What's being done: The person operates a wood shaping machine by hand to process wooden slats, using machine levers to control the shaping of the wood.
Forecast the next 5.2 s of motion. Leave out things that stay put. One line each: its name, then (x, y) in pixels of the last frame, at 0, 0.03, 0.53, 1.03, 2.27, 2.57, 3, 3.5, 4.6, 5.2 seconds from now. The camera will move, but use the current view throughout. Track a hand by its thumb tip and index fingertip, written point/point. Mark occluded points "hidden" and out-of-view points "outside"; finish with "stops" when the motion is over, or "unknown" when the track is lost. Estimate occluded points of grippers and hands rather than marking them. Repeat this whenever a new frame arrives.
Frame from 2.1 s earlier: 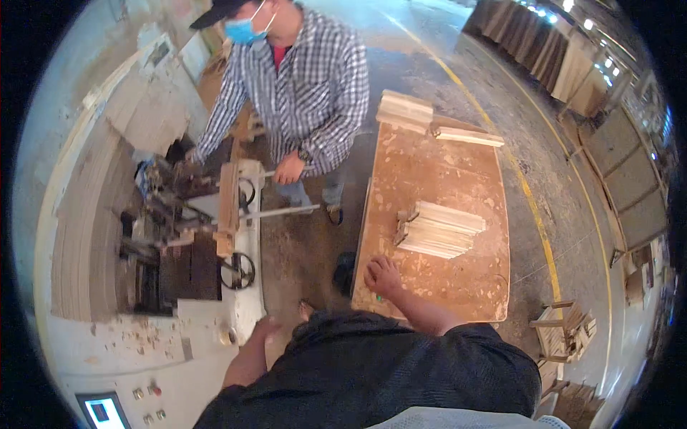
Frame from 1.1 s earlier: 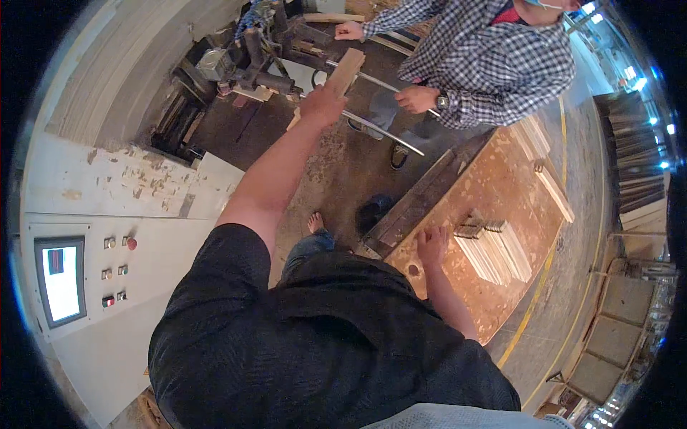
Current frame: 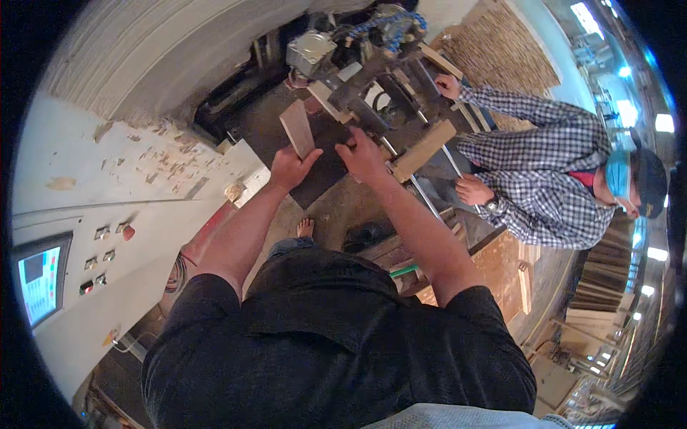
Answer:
pale wooden slat: (328, 102) (328, 102) (321, 108) (322, 169) (529, 313) (472, 362) (463, 336) stops
brown wooden slat: (298, 131) (297, 131) (300, 118) (288, 98) (347, 114) (347, 114) (347, 114) (347, 114) hidden hidden
left hand: (320, 152)/(310, 148) (319, 153)/(309, 148) (310, 151)/(303, 142) (298, 109)/(281, 103) (337, 176)/(339, 167) (339, 188)/(343, 179) (331, 186)/(331, 174) (311, 186)/(309, 172) (319, 197)/(320, 189) (323, 206)/(321, 200)
right hand: (342, 145)/(352, 131) (338, 139)/(348, 125) (331, 134)/(346, 128) (342, 203)/(353, 193) (486, 322)/(496, 313) (463, 348)/(462, 348) (455, 323)/(451, 320) (433, 320)/(431, 320) (410, 316)/(404, 316) (409, 314)/(405, 315)

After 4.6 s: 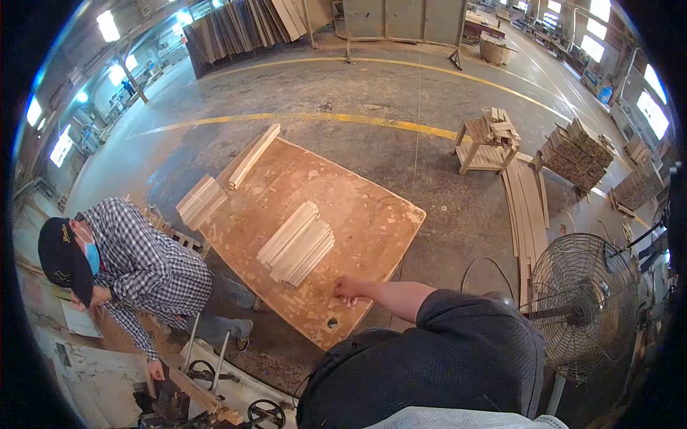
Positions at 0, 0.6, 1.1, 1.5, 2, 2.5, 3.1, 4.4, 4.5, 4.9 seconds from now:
left hand: (294, 401)/(289, 401) (297, 397)/(294, 399) (284, 390)/(282, 393) (251, 362)/(232, 356) (242, 358)/(217, 350) (229, 349)/(223, 352) (235, 353)/(232, 355) (234, 345)/(227, 347) (238, 350)/(228, 348) (272, 402)/(261, 398)
right hand: (333, 294)/(337, 297) (333, 293)/(337, 296) (332, 294)/(335, 296) (333, 293)/(336, 296) (334, 293)/(336, 296) (336, 293)/(339, 294) (339, 295)/(343, 297) (339, 312)/(342, 306) (343, 319)/(344, 313) (323, 336)/(323, 331)

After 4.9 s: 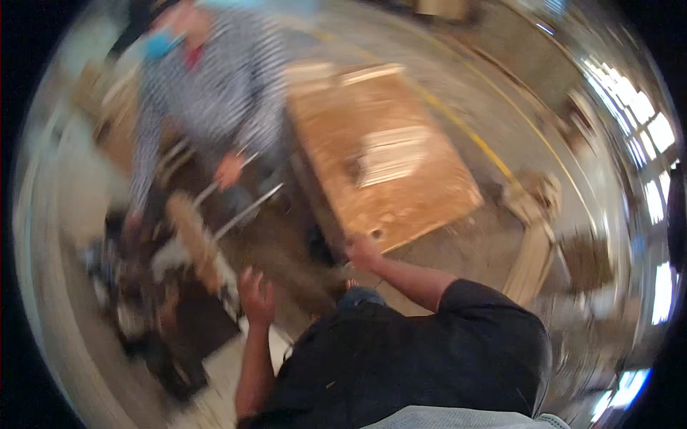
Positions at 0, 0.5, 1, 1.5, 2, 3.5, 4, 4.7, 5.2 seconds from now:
brown wooden slat: hidden (167, 309) (169, 304) (171, 306) (172, 307) (173, 307) (198, 339) stops
brown wooden slat: (191, 231) (191, 231) (191, 231) (191, 231) (191, 231) (191, 231) (191, 231) (174, 247) (174, 323)
left hand: (267, 283)/(260, 273) (244, 321)/(226, 312) (188, 287)/(178, 287) (189, 293)/(181, 292) (190, 300)/(180, 295) (186, 299)/(174, 294) (220, 328)/(206, 319) (181, 258)/(166, 255) (178, 321)/(175, 321)
right hand: (349, 246)/(350, 242) (254, 220)/(250, 203) (258, 212)/(266, 201) (259, 214)/(259, 202) (259, 216)/(256, 203) (258, 214)/(254, 201) stops

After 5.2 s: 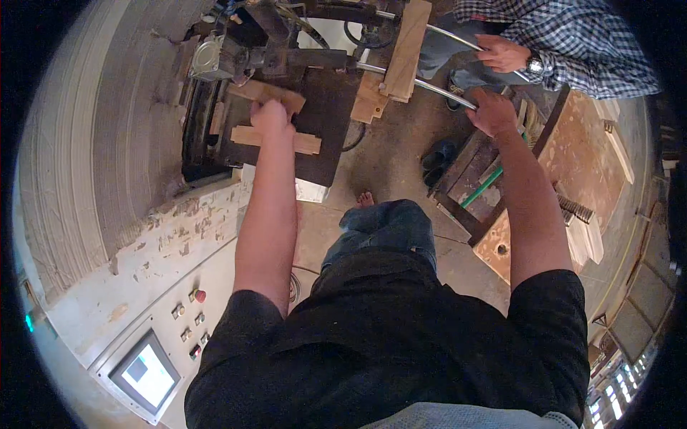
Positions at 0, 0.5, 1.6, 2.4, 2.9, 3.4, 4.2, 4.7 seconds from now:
brown wooden slat: (276, 140) (276, 140) (274, 142) (277, 141) (311, 152) (485, 176) (564, 223) (562, 223)
brown wooden slat: (266, 95) (276, 76) (282, 73) stops
left hand: (273, 96)/(268, 91) (283, 84)/(280, 90) (306, 129)/(297, 119) (308, 143)/(298, 125) (350, 177)/(344, 160) (454, 243)/(472, 233) (397, 202)/(404, 186) (556, 199)/(546, 182)
right hand: (468, 108)/(475, 94) (469, 110)/(476, 99) (467, 108)/(475, 97) (456, 111)/(468, 98) (383, 182)/(379, 178) (499, 194)/(484, 184) (567, 236)/(561, 231) (581, 249)/(575, 243)

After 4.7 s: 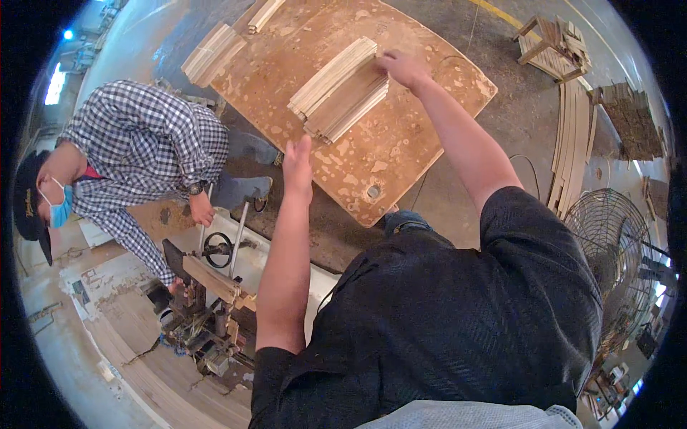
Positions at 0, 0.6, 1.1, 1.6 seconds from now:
left hand: (302, 141)/(299, 139) (319, 109)/(323, 112) (309, 169)/(313, 168) (343, 307)/(333, 308)
right hand: (376, 59)/(377, 62) (365, 70)/(367, 71) (399, 60)/(393, 65) (347, 191)/(345, 187)

